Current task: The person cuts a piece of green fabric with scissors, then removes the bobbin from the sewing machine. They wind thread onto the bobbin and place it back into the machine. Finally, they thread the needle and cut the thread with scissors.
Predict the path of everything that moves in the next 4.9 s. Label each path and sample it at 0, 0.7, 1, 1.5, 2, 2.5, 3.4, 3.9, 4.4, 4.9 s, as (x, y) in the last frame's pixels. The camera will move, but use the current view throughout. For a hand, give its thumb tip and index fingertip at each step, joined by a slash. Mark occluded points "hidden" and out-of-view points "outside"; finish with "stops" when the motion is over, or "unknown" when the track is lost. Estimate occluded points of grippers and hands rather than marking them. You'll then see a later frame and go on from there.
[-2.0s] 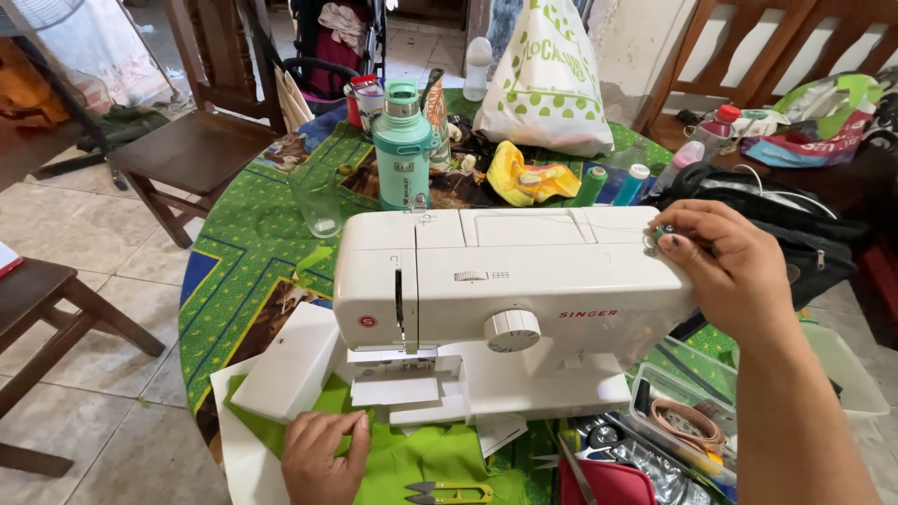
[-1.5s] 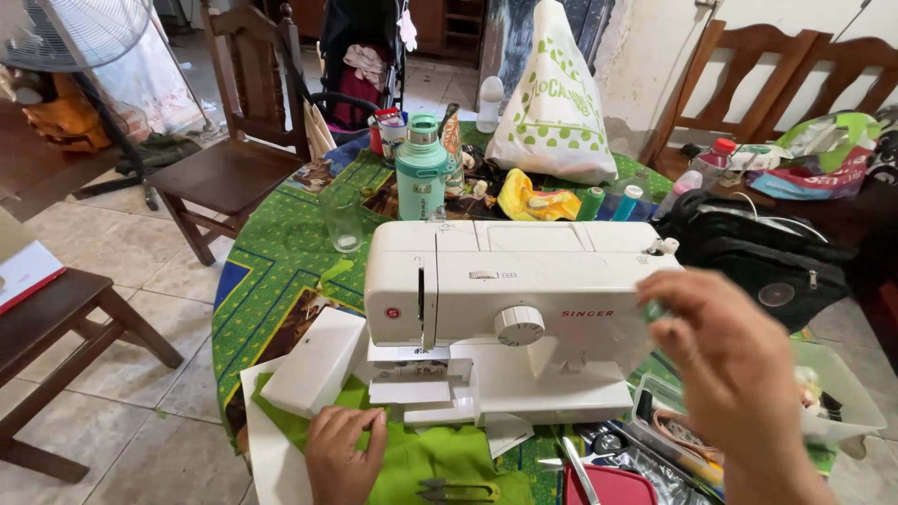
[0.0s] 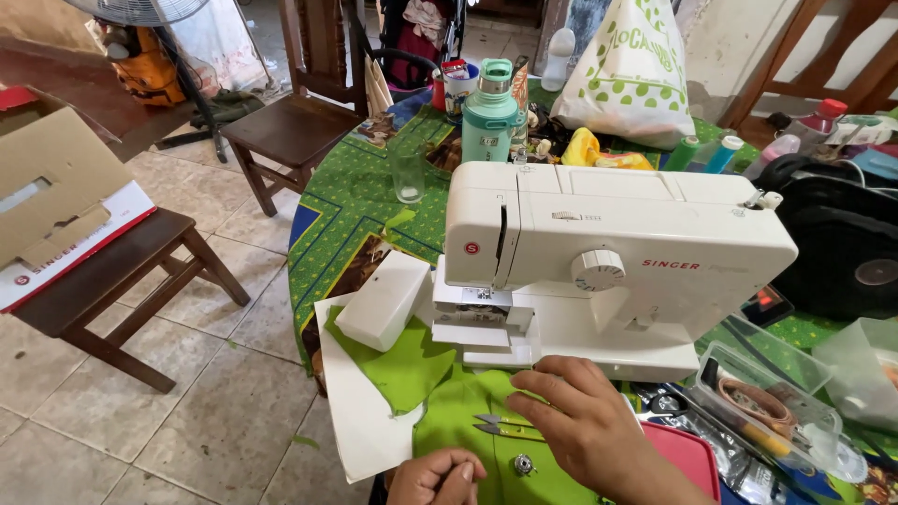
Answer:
left hand: (472, 462)/(487, 482) (444, 397)/(454, 387) (486, 332)/(506, 339) (493, 298)/(502, 303) (517, 230)/(533, 235) (488, 194)/(520, 191) (449, 145)/(480, 133) (384, 298)/(418, 283) (516, 170)/(551, 167) (497, 145)/(531, 134)
right hand: (538, 406)/(511, 399) (463, 424)/(460, 436) (482, 407)/(474, 418) (605, 378)/(597, 356) (813, 228)/(775, 256) (761, 243)/(761, 220) (767, 253)/(753, 209) (763, 268)/(784, 238) (755, 261)/(763, 217) (755, 249)/(750, 227)

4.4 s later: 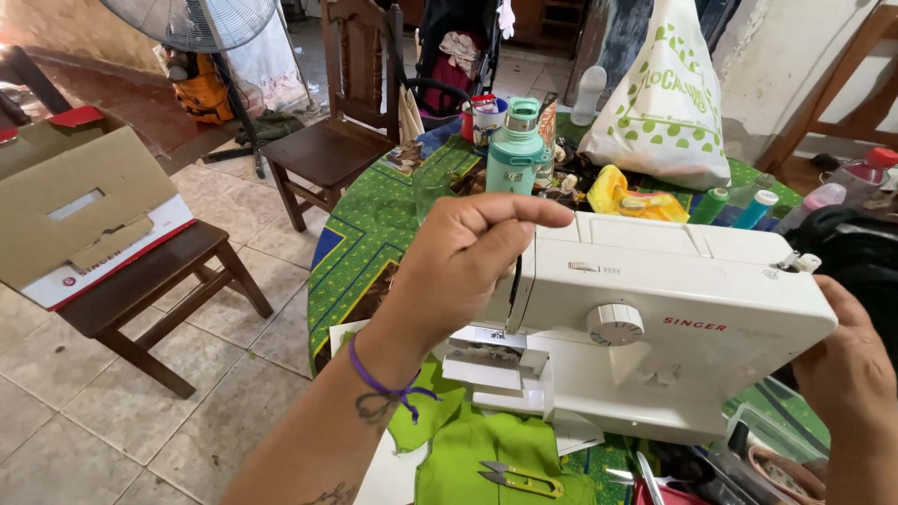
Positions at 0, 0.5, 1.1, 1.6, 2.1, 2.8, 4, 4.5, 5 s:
large silver scissors: (651, 483) (651, 483) (651, 483) (651, 483) (651, 483) (651, 483) outside outside outside
left hand: (530, 226)/(567, 224) (513, 198)/(549, 188) (497, 164)/(529, 156) (420, 386)/(452, 378) (411, 452)/(417, 436) (438, 486)/(451, 474) (463, 440)/(475, 445) (447, 490)/(456, 502) (451, 501)/outside
right hand: (791, 322)/(801, 276) (792, 309)/(786, 285) (792, 327)/(815, 277) (822, 338)/(823, 312) (659, 493)/(663, 470) outside/(548, 480) outside outside outside

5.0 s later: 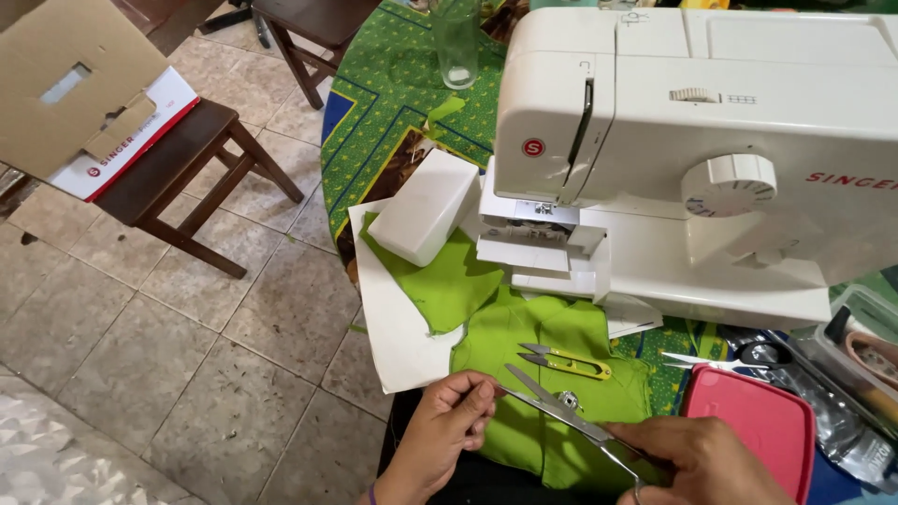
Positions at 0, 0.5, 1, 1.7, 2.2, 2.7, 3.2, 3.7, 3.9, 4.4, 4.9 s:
metal bobbin case: (568, 401) (568, 401) (568, 401) (568, 401) (566, 400) (565, 399) (563, 398) (575, 398) (577, 396) (583, 413) (581, 422)
large silver scissors: (589, 431) (564, 406) (636, 409) (710, 410) stops
left hand: (492, 386)/(500, 398) (496, 381)/(503, 391) (494, 381)/(507, 388) (563, 406)/(573, 416) (571, 403)/(580, 418) (571, 401)/(585, 398) (579, 411)/(581, 377) (586, 412)/(585, 387) (587, 411)/(592, 385) (588, 430)/(595, 399) (596, 443)/(586, 416)
right hand: (620, 502)/(609, 425) (602, 475)/(578, 414) (691, 481)/(672, 420) (612, 441)/(606, 400) (603, 398)/(591, 404) (599, 407)/(593, 394) (588, 405)/(590, 384) (606, 405)/(608, 384) (603, 415)/(597, 391) (596, 417)/(594, 388) (609, 400)/(612, 420)

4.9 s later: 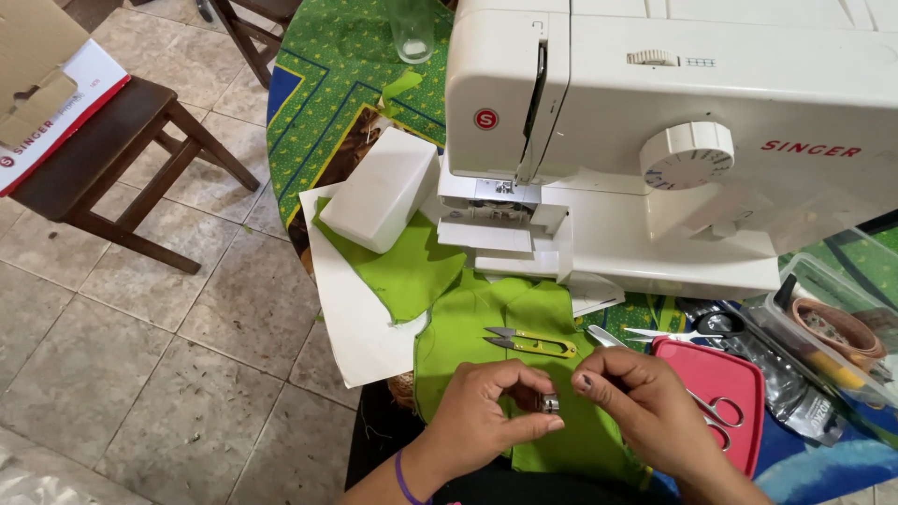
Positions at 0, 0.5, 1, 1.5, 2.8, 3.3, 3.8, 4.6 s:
metal bobbin case: (549, 403) (547, 408) (543, 402) (539, 395) (547, 389) (521, 365) (536, 365) (534, 330)
left hand: (563, 424)/(553, 397) (559, 427)/(552, 400) (556, 425)/(549, 395) (555, 415)/(540, 383) (548, 387)/(542, 390) (542, 386)/(520, 353) (537, 367)/(523, 368) (508, 280)/(497, 264)
right hand: (576, 379)/(579, 399) (596, 355)/(590, 379) (585, 410)/(566, 438) (568, 499)/(587, 504) (582, 500)/(591, 504) unknown

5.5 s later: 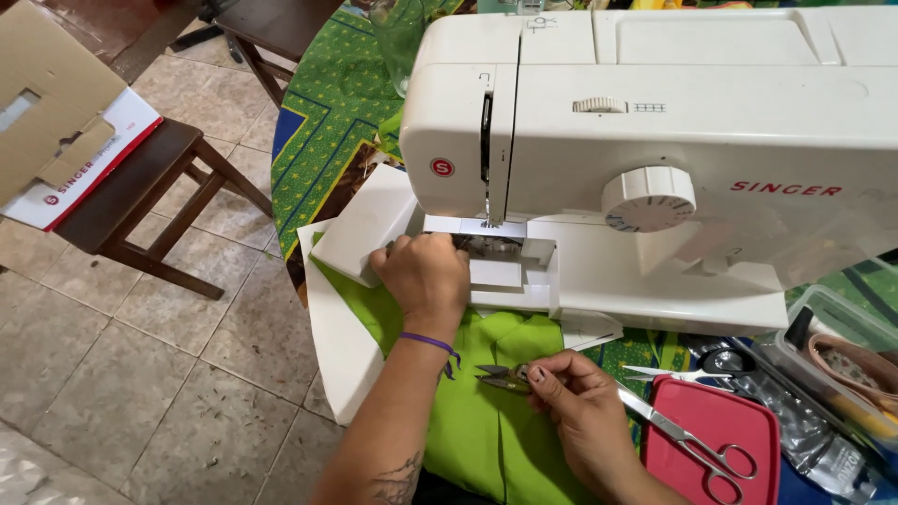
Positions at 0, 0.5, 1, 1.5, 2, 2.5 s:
left hand: (459, 252)/(452, 262) (490, 270)/(475, 272) (489, 279)/(475, 280) (426, 271)/(429, 266) (365, 253)/(358, 253) (532, 402)/(519, 365)

